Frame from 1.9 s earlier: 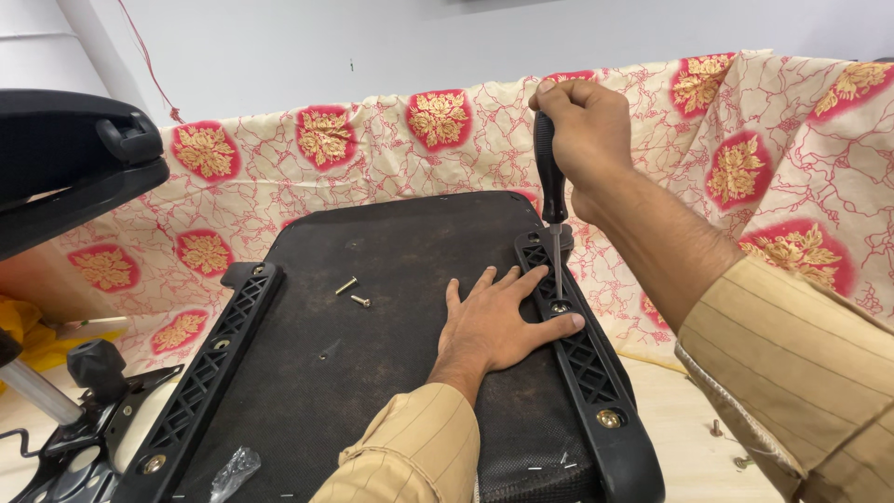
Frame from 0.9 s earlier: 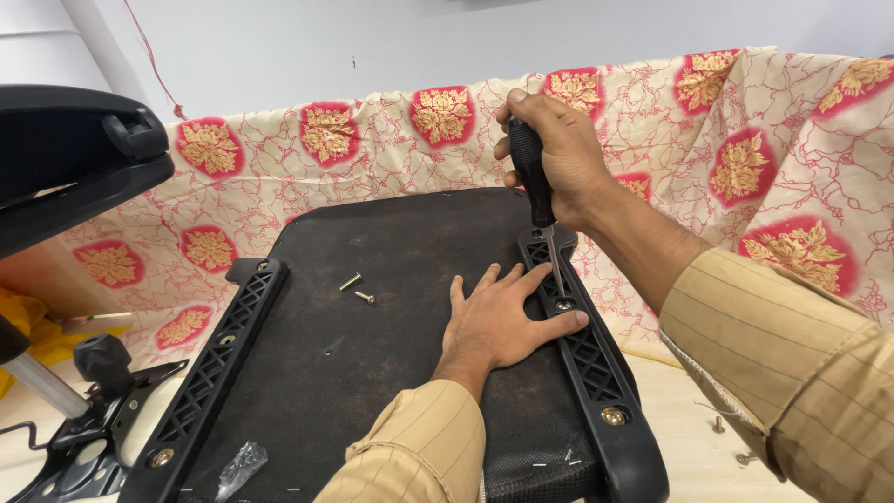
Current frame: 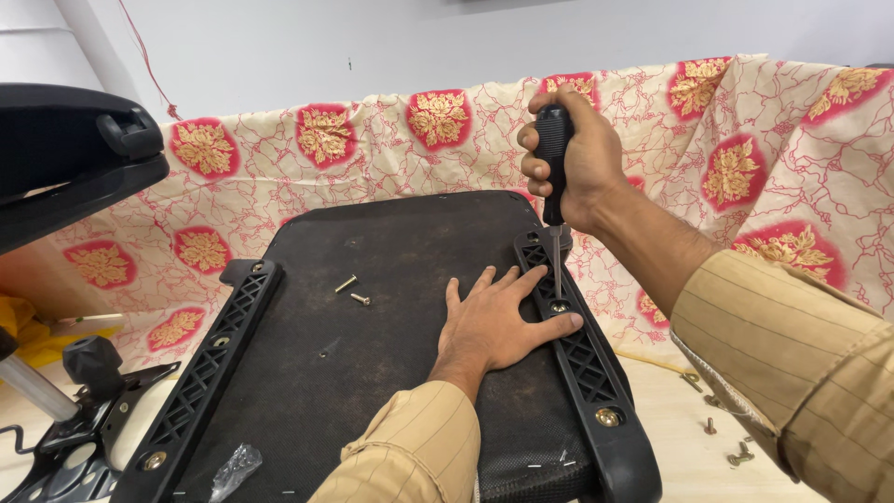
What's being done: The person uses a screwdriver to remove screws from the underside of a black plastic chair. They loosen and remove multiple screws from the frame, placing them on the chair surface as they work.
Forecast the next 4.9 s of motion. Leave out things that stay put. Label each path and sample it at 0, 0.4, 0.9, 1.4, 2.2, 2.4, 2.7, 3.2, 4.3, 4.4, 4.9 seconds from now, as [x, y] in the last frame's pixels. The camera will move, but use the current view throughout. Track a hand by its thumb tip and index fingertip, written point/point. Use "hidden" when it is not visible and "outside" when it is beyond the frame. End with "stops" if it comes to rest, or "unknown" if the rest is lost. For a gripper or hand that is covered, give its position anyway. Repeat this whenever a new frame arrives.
black-handled screwdriver: [553, 205] [561, 206] [561, 203] [554, 212] [552, 205] [561, 206] [575, 205] [566, 203] stops
right hand: [564, 83]/[536, 109] [555, 89]/[539, 113] [578, 79]/[558, 102] [526, 96]/[541, 109] [556, 95]/[532, 108] [571, 82]/[547, 117] [577, 87]/[581, 110] [563, 90]/[565, 104] [567, 91]/[566, 103] [568, 91]/[559, 103] [576, 81]/[563, 136]

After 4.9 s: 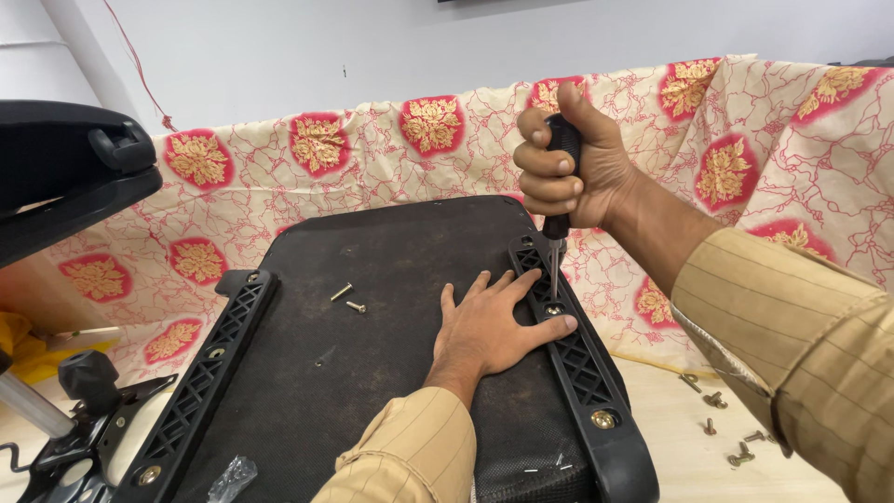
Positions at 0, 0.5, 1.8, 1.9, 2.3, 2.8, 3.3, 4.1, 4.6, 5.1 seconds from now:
black-handled screwdriver: [557, 212] [547, 206] [537, 213] [545, 207] [542, 208] [540, 207] [544, 207] [561, 203] [546, 209] [546, 206]
right hand: [563, 86]/[552, 140] [524, 96]/[514, 120] [509, 108]/[507, 120] [525, 100]/[519, 107] [526, 86]/[520, 123] [524, 93]/[512, 117] [524, 81]/[524, 120] [572, 82]/[552, 101] [526, 96]/[524, 118] [530, 97]/[520, 117]

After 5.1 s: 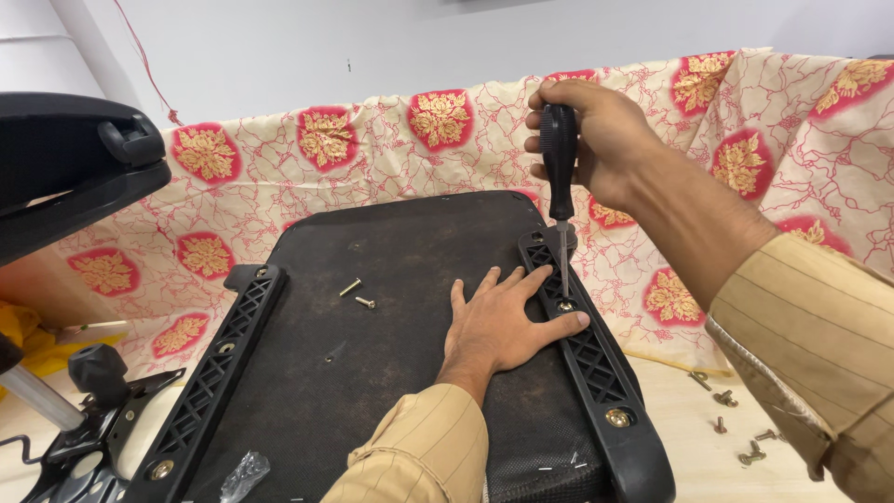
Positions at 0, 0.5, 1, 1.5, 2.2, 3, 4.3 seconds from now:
black-handled screwdriver: [562, 201] [561, 200] [536, 221] [537, 212] [576, 206] [575, 202] [568, 201]
right hand: [548, 88]/[536, 109] [571, 81]/[545, 100] [505, 111]/[500, 142] [492, 111]/[493, 123] [573, 73]/[566, 111] [574, 73]/[569, 110] [557, 81]/[556, 115]

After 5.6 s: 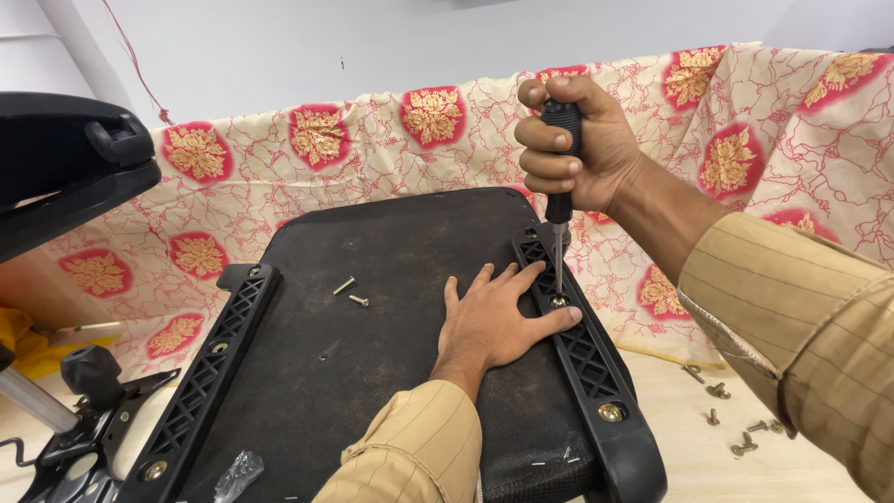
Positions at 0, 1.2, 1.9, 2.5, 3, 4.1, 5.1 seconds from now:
right hand: [550, 79]/[545, 104] [532, 82]/[529, 105] [567, 68]/[540, 94] [541, 107]/[544, 147] [530, 87]/[525, 105] [553, 73]/[539, 104] [555, 77]/[546, 100]

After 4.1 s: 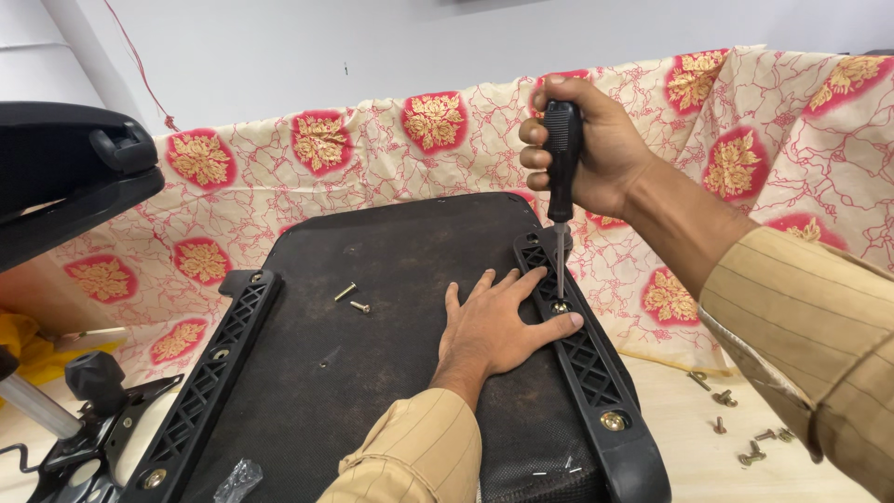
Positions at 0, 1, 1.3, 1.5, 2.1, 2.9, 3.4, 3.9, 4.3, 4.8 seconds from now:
right hand: [549, 80]/[536, 110] [552, 83]/[543, 106] [568, 83]/[556, 93] [559, 67]/[556, 99] [536, 91]/[529, 118] [526, 91]/[533, 121] [517, 91]/[518, 112] [548, 78]/[539, 106] [544, 101]/[552, 138] [569, 82]/[552, 96]

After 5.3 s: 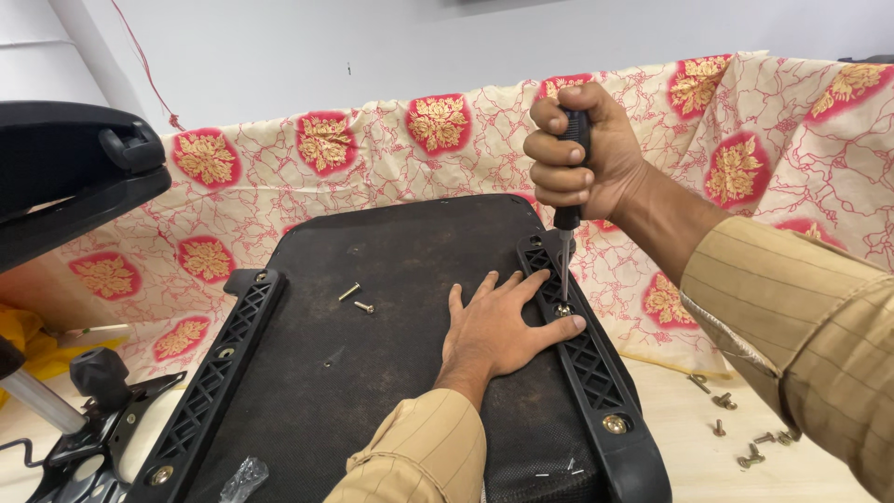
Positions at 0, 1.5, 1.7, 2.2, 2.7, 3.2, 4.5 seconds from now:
right hand: [558, 87]/[565, 125] [533, 93]/[512, 109] [563, 84]/[561, 100] [565, 81]/[564, 120] [539, 90]/[541, 108] [554, 80]/[551, 114] [552, 75]/[549, 114]

